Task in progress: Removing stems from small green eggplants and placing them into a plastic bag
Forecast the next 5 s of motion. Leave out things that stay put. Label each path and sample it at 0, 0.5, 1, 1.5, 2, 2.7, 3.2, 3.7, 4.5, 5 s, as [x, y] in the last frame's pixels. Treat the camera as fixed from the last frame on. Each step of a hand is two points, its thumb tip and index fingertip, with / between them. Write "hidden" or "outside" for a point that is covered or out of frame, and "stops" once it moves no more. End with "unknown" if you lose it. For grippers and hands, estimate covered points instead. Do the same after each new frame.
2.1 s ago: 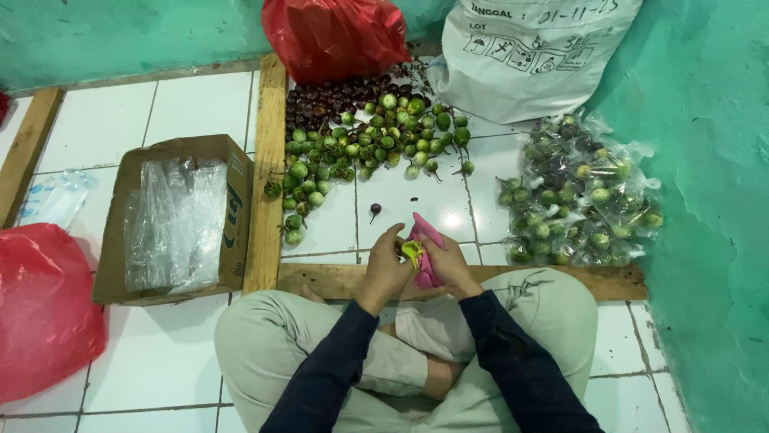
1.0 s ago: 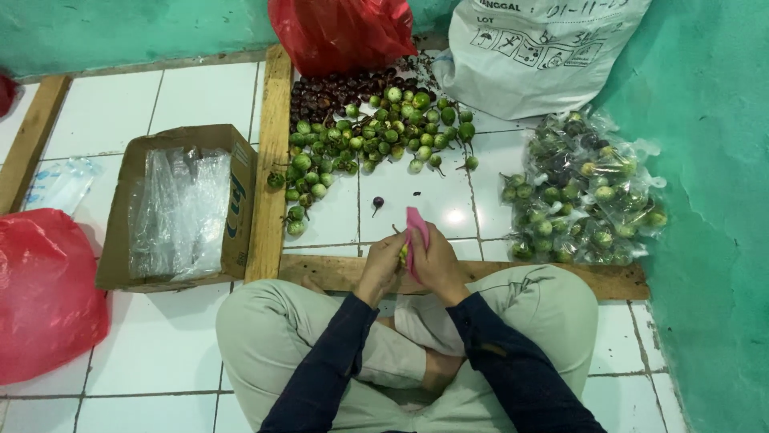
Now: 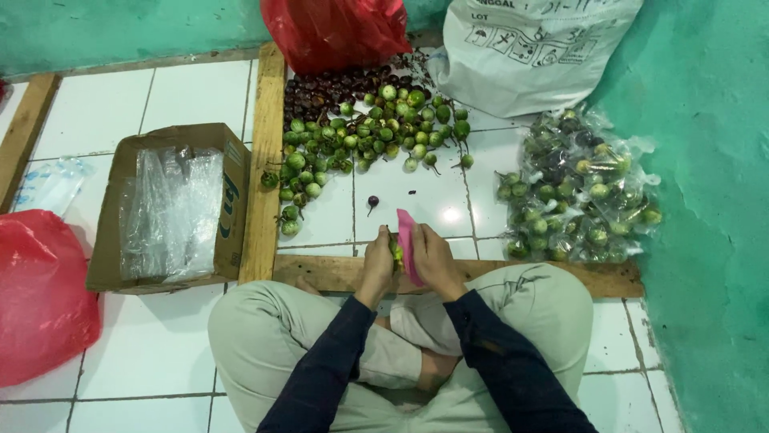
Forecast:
pink and yellow cloth: [406, 244] [414, 248] [434, 237] [412, 275] [437, 229] [491, 183] [493, 175] [436, 185] [407, 221] [415, 215]
small green eggplant: [394, 241] hidden hidden hidden hidden hidden hidden [391, 267] stops
small green eggplant: [466, 161] [466, 161] [466, 161] [466, 161] [466, 161] [466, 158] [466, 156] hidden hidden [393, 203]
left hand: [389, 225]/[399, 243] [403, 225]/[400, 220] [411, 240]/[400, 224] [392, 275]/[385, 262] [413, 258]/[393, 229] [471, 172]/[476, 154] [469, 163]/[464, 152] [429, 198]/[429, 189] [405, 239]/[402, 224] [396, 205]/[390, 201]
right hand: [412, 225]/[409, 243] [407, 232]/[416, 249] [429, 216]/[425, 230] [399, 266]/[406, 271] [432, 215]/[439, 226] [496, 165]/[494, 176] [497, 159]/[492, 167] [432, 177]/[435, 182] [407, 216]/[407, 215] [419, 198]/[413, 212]

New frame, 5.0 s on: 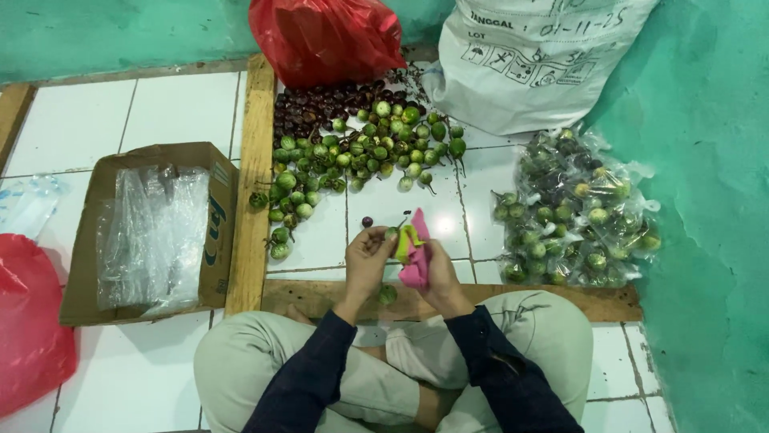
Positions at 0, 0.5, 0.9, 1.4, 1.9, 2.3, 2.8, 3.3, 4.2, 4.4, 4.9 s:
pink and yellow cloth: [415, 250] [417, 252] [432, 239] [412, 248] [416, 250] [411, 252] [406, 253] [399, 249] [392, 254] [394, 265] [382, 259]
small green eggplant: [392, 235] [396, 237] [399, 240] hidden hidden hidden hidden hidden hidden [379, 222] [381, 226]
left hand: [395, 237]/[388, 231] [412, 253]/[407, 243] [398, 240]/[396, 235] [407, 251]/[404, 234] [409, 259]/[410, 236] [403, 259]/[405, 237] [396, 246]/[390, 229] [393, 234]/[392, 230] [391, 235]/[389, 223] [377, 223]/[377, 219] [375, 226]/[378, 229]
right hand: [419, 232]/[413, 247] [414, 236]/[413, 231] [452, 216]/[431, 224] [417, 233]/[412, 246] [421, 228]/[413, 246] [407, 233]/[414, 252] [400, 250]/[414, 258] [403, 246]/[404, 221] [395, 256]/[390, 233] [391, 258]/[384, 246] [381, 265]/[372, 244]

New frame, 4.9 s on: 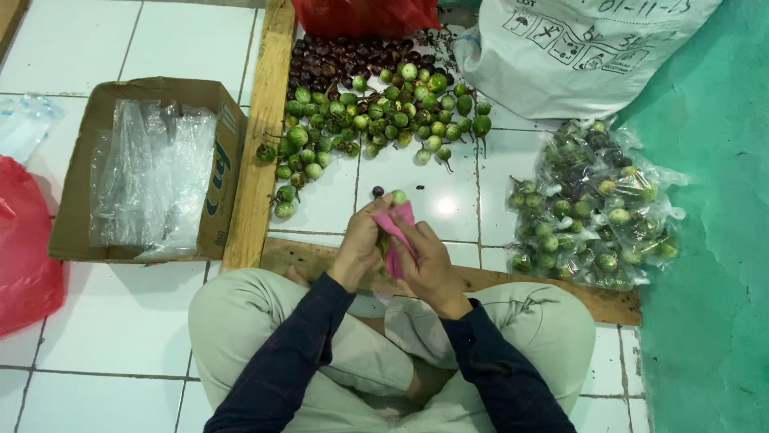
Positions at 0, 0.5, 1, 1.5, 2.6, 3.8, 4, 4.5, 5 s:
pink and yellow cloth: [398, 233] [417, 230] [416, 228] [430, 232] [425, 228] [444, 221] [425, 229] [396, 241] [415, 231]
small green eggplant: [399, 198] hidden hidden hidden [416, 211] [424, 220] [415, 213] [393, 198] [400, 203]
left hand: [391, 198]/[393, 201] [417, 215]/[414, 200] [412, 217]/[409, 198] [422, 221]/[421, 200] [412, 210]/[413, 204] [422, 224]/[422, 202] [420, 220]/[419, 201] [386, 193]/[391, 194] [408, 209]/[412, 203]
right hand: [395, 240]/[389, 217] [421, 216]/[419, 194] [423, 221]/[420, 201] [435, 208]/[419, 213] [434, 212]/[418, 207] [453, 201]/[442, 196] [429, 212]/[416, 214] [398, 241]/[388, 228] [419, 219]/[412, 213]

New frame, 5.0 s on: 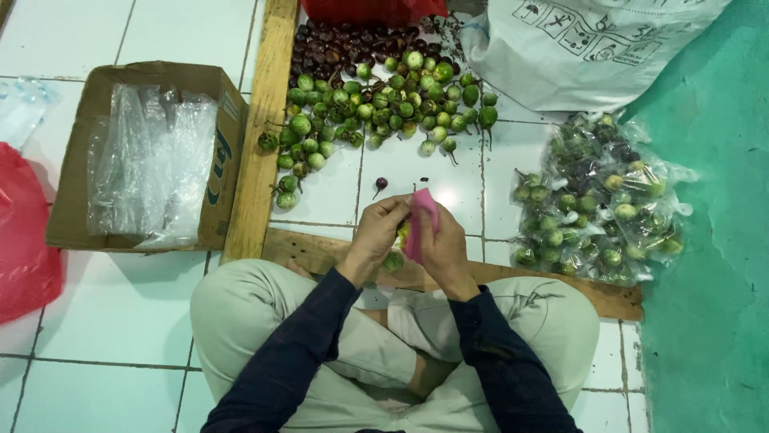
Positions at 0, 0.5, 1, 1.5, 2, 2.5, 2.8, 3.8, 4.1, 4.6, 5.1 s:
pink and yellow cloth: [418, 223] [428, 225] [445, 211] [434, 227] [433, 221] [420, 221] [428, 221] [443, 222] [448, 218] [414, 232] [437, 231]
small green eggplant: [404, 194] [411, 199] [419, 205] [420, 206] [422, 207] hidden hidden hidden [422, 212] [406, 199] [413, 203]
left hand: [411, 200]/[415, 194] [419, 218]/[410, 184] [418, 212]/[417, 194] [430, 220]/[429, 201] [421, 206]/[420, 194] [412, 198]/[415, 195] [414, 201]/[416, 189] [432, 226]/[427, 203] [419, 208]/[421, 201] [397, 195]/[397, 192] [429, 221]/[425, 208]
right hand: [423, 210]/[415, 204] [426, 206]/[417, 212] [464, 188]/[449, 195] [437, 203]/[426, 213] [432, 199]/[427, 210] [418, 209]/[417, 197] [430, 205]/[432, 198] [435, 203]/[432, 203] [461, 195]/[456, 190] [407, 224]/[410, 217] [425, 215]/[423, 211]

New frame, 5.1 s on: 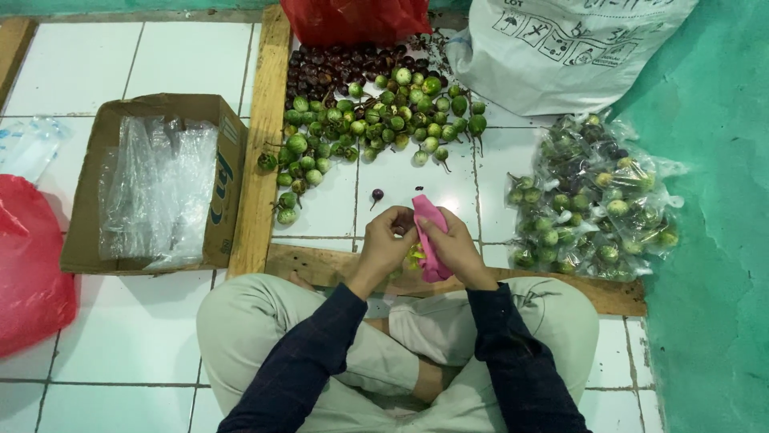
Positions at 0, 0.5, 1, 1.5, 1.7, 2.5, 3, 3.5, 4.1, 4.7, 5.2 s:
pink and yellow cloth: [429, 237] [431, 229] [429, 232] [428, 232] [428, 233] [419, 234] [418, 231] [414, 235] [410, 236] [408, 242] [418, 262]
small green eggplant: [406, 211] [413, 215] hidden hidden hidden hidden [402, 220] hidden hidden hidden [407, 247]
left hand: [422, 227]/[418, 215] [413, 217]/[411, 203] [423, 230]/[418, 207] [419, 228]/[416, 208] [420, 228]/[418, 209] [410, 213]/[410, 209] [400, 211]/[405, 208] [399, 212]/[403, 217] [394, 217]/[398, 221] [395, 218]/[400, 223] [408, 235]/[409, 238]
right hand: [416, 222]/[415, 218] [432, 205]/[427, 210] [419, 209]/[418, 225] [415, 211]/[417, 221] [419, 212]/[422, 227] [420, 210]/[416, 221] [415, 213]/[418, 211] [414, 217]/[415, 220] [402, 228]/[415, 224] [400, 232]/[410, 232] [414, 243]/[422, 251]

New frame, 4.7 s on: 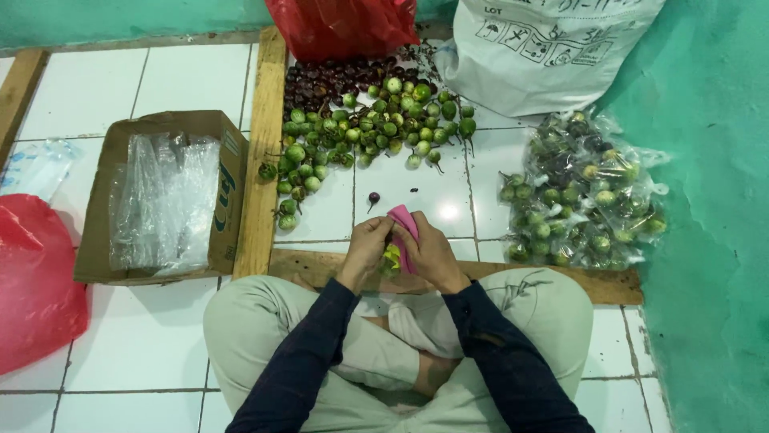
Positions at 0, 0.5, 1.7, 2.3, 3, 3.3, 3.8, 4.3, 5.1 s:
pink and yellow cloth: [402, 237] [413, 256] [425, 252] [421, 240] [439, 188] [439, 188] [434, 179] [425, 218] [424, 233]
small green eggplant: hidden [404, 243] hidden hidden hidden hidden [380, 268] [380, 268] hidden
small pale green eggplant: [413, 161] [413, 161] [413, 161] [413, 161] [413, 161] [417, 161] [415, 182] [412, 210] [414, 212]
left hand: [391, 218]/[396, 223] [404, 232]/[405, 235] [380, 258]/[366, 261] [397, 232]/[386, 227] [418, 169]/[411, 160] [421, 163]/[412, 155] [431, 177]/[428, 160] [415, 220]/[412, 201] [420, 235]/[418, 214]
right hand: [395, 226]/[405, 228] [409, 237]/[417, 246] [419, 240]/[434, 234] [429, 221]/[423, 225] [450, 171]/[443, 181] [449, 171]/[442, 181] [436, 161]/[430, 160] [436, 197]/[421, 206] [430, 209]/[415, 218]

